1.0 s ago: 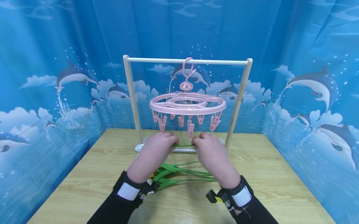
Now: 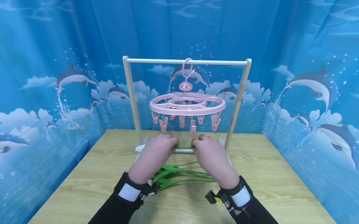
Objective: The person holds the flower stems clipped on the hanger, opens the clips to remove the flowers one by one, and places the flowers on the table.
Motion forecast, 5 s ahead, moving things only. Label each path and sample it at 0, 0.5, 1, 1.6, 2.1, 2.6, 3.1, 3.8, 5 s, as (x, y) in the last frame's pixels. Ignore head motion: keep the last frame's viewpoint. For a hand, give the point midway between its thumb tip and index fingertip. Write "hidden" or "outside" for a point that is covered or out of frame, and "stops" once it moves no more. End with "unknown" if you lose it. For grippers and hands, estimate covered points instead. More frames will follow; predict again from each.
white tulip with green stem: (179, 147) (180, 149) (180, 150) (179, 151) (179, 152) (179, 153) (179, 154) (180, 155) (179, 157)
left hand: (177, 150) (177, 151) (177, 152) (176, 153) (175, 154) (176, 155) (176, 156) (176, 157) (177, 159)
right hand: (191, 149) (191, 149) (190, 151) (190, 153) (189, 154) (189, 155) (189, 156) (189, 157) (190, 158)

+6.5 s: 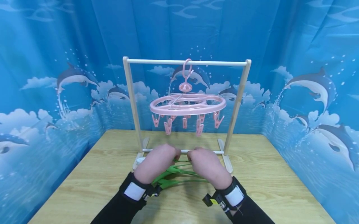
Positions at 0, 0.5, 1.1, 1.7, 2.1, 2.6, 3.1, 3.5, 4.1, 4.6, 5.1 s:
white tulip with green stem: (179, 161) (180, 162) (180, 163) (180, 164) (180, 165) (181, 166) (181, 167) (181, 168) stops
left hand: (176, 163) (176, 164) (176, 164) (176, 165) (175, 165) (176, 167) (175, 168) (175, 169) (175, 169) (176, 170) (176, 173)
right hand: (189, 162) (190, 163) (190, 164) (192, 164) (192, 166) (192, 167) (193, 168) (192, 169) (192, 169) (193, 171) (193, 172)

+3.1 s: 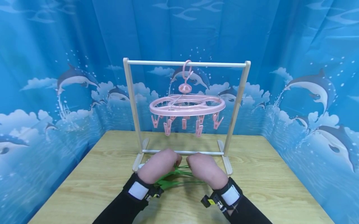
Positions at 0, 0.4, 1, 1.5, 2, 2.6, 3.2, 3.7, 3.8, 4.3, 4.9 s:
left hand: (174, 169) (174, 170) (174, 170) (175, 171) (175, 174) (175, 176) stops
right hand: (192, 169) (191, 170) (191, 170) (192, 172) (192, 173) (191, 174) (190, 174) (189, 175) stops

